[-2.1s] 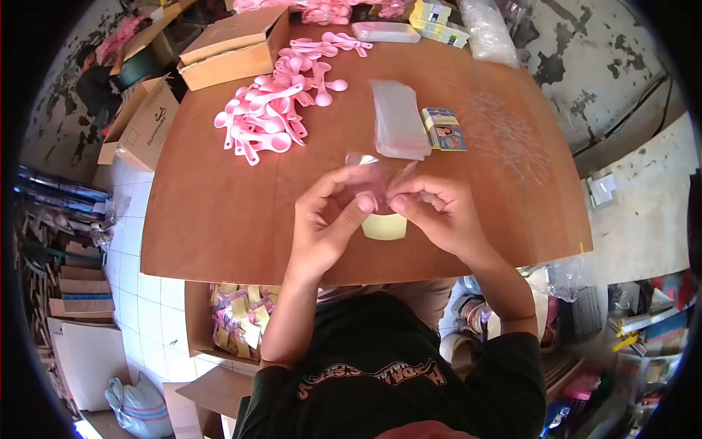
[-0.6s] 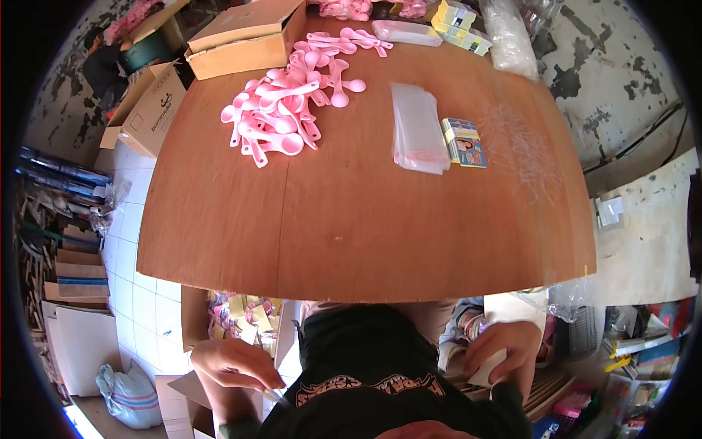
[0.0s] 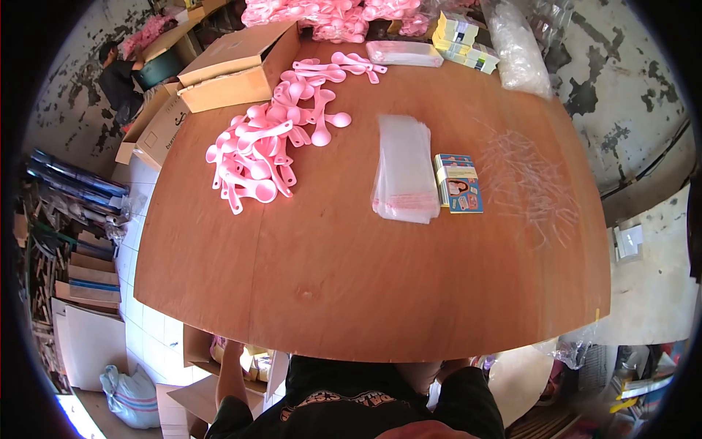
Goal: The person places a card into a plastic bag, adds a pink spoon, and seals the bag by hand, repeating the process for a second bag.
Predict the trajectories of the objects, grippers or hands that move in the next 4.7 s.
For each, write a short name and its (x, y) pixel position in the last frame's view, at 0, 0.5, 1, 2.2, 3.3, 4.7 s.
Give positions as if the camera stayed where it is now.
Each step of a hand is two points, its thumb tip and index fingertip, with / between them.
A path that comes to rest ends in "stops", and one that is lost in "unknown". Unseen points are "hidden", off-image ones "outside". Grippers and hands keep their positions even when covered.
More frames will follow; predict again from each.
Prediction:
large clear plastic bag with pink contents: hidden hidden (454, 362) (508, 366) (522, 361) (521, 359)
left hand: (247, 333)/(240, 329) (256, 333)/(247, 325) (258, 333)/(245, 319) (519, 330)/(524, 316) (523, 327)/(520, 314) (531, 329)/(532, 330)
right hand: (467, 328)/(465, 328) (468, 329)/(467, 329) (483, 339)/(482, 336) (532, 338)/(537, 328) (554, 337)/(553, 337) (551, 344)/(551, 339)

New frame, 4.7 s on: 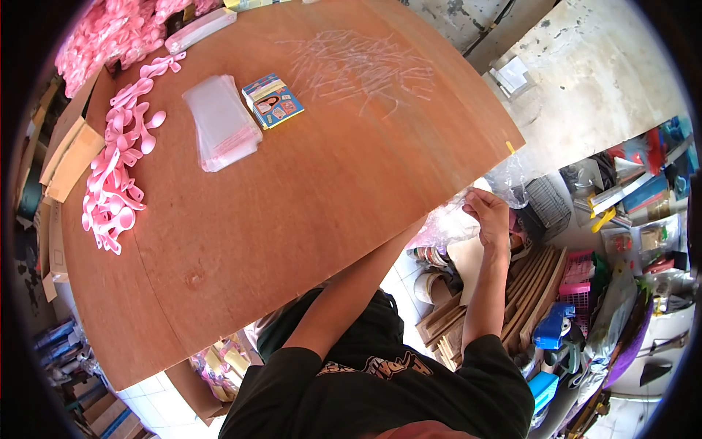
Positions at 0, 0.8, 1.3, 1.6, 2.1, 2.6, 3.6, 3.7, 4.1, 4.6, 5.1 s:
large clear plastic bag with pink contents: (448, 224) (446, 226) (438, 227) (448, 221) (451, 219) (448, 218) (472, 209) (473, 210) (470, 214) (422, 234) (382, 262)
left hand: (435, 189)/(440, 190) (435, 188)/(441, 189) (417, 197)/(406, 184) (428, 190)/(417, 173) (436, 189)/(422, 165) unknown
right hand: (471, 194)/(469, 190) (469, 195)/(467, 188) (471, 196)/(469, 182) (469, 195)/(471, 185) (468, 196)/(475, 197) (463, 199)/(470, 187) (462, 194)/(474, 184) (464, 195)/(471, 184) (472, 202)/(461, 187) (398, 158)/(404, 122) (215, 132)/(221, 127)

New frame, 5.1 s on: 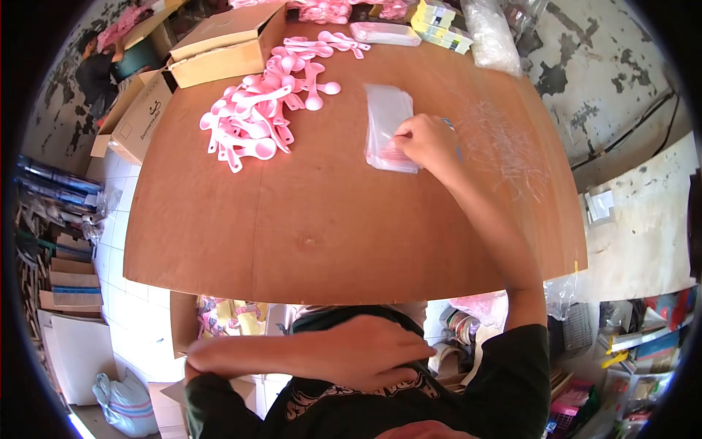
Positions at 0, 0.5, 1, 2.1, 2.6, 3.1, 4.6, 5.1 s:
small clear plastic bag: (389, 127) (366, 149) (342, 142) (330, 137) (345, 146) (349, 150) (362, 164) (341, 156)
blue picture card with yellow back: hidden hidden (442, 142) (381, 186) (365, 168) (363, 159) (359, 160) (332, 135)
left hand: (412, 373)/(430, 350) (395, 139)/(405, 150) (370, 156)/(364, 138) (365, 152)/(359, 134) (373, 161)/(377, 154) (390, 177)/(399, 167) (373, 166)/(392, 161) (344, 142)/(353, 132)
right hand: (398, 139)/(403, 138) (399, 175)/(400, 173) (455, 156)/(466, 157) (404, 190)/(402, 194) (392, 185)/(386, 180) (403, 177)/(399, 180) (400, 187)/(400, 173) (314, 74)/(323, 73)

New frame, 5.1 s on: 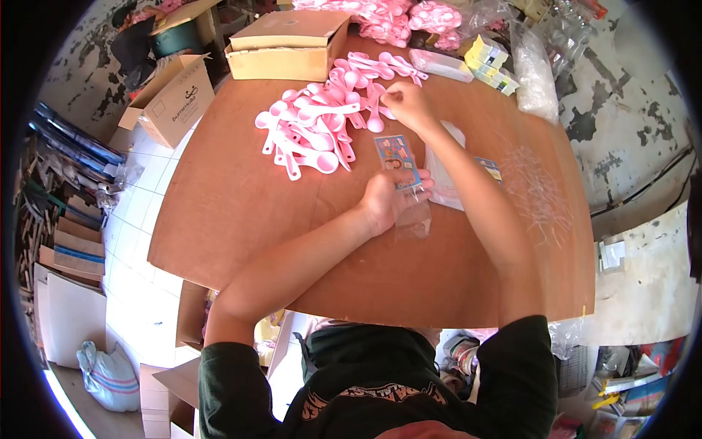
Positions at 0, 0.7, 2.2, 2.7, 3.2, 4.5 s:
small clear plastic bag: (404, 184) (389, 161) (414, 195) (480, 152) (448, 235) (448, 236)
blue picture card with yellow back: (398, 162) (381, 144) (397, 171) (468, 164) (435, 260) (437, 257)
pink plastic spoon: (381, 95) (447, 140) (426, 207) (480, 156) (447, 227) (445, 227)
left hand: (410, 173)/(416, 164) (397, 144)/(403, 139) (414, 166)/(426, 178) (427, 173)/(413, 159) (455, 200)/(464, 193) (453, 203)/(453, 193)
right hand: (381, 97)/(388, 97) (449, 156)/(443, 154) (450, 221)/(445, 192) (495, 136)/(486, 139) (480, 186)/(481, 184) (547, 194)/(544, 192)

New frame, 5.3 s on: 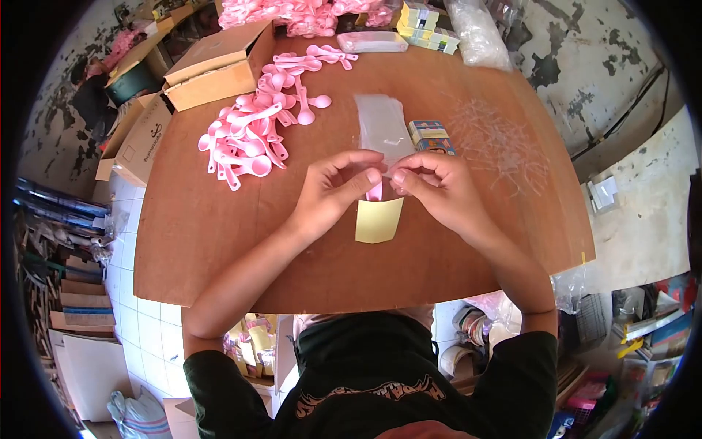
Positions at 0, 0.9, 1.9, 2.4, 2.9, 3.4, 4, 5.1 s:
small clear plastic bag: hidden hidden (381, 134) (385, 137) (370, 138) (342, 140) (324, 142) (341, 146)
blue picture card with yellow back: hidden hidden hidden hidden hidden (432, 147) (431, 163) (367, 164)
left hand: (372, 167)/(376, 160) (366, 185)/(376, 180) (320, 377)/(335, 360) (380, 178)/(385, 158) (374, 141)/(375, 145) (353, 152)/(346, 134) (352, 151)/(342, 132) (358, 150)/(369, 147)
right hand: (397, 177)/(390, 174) (418, 192)/(408, 190) (393, 169)/(390, 146) (401, 140)/(398, 144) (389, 155)/(382, 155) (441, 155)/(459, 162) (445, 157)/(445, 162) (400, 175)/(397, 154)

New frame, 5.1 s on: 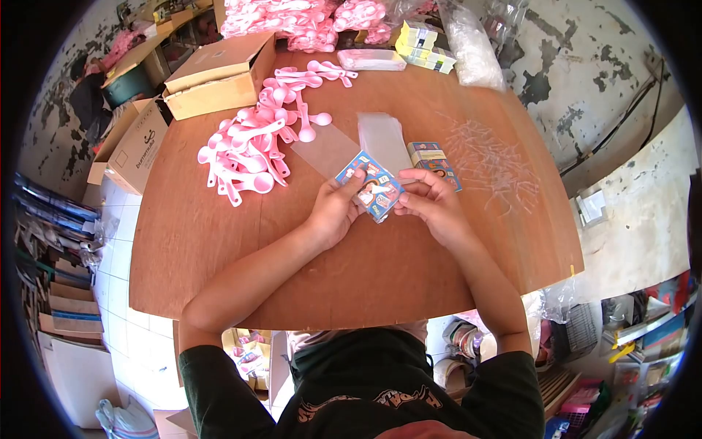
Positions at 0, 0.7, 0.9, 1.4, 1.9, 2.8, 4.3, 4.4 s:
small clear plastic bag: (346, 167) (363, 177) (357, 183) (351, 183) (328, 179) (335, 180) stops
blue picture card with yellow back: (371, 185) (362, 180) (360, 185) (351, 184) (320, 172) (325, 169) (332, 178) (332, 179)
pink plastic spoon: (305, 122) (305, 122) (305, 122) (305, 122) (305, 122) (328, 113) (369, 220) (367, 220)
left hand: (363, 171)/(373, 169) (381, 191)/(390, 184) (385, 196)/(395, 186) (363, 178)/(380, 170) (338, 171)/(346, 158) (328, 155)/(350, 163) (319, 155)/(357, 166) (321, 155)/(359, 169)
right hand: (403, 197)/(399, 176) (391, 196)/(391, 181) (391, 202)/(388, 187) (375, 205)/(367, 209) (360, 189)/(360, 180) (315, 93)/(314, 94) (395, 245)/(395, 245) (393, 242)/(392, 243)

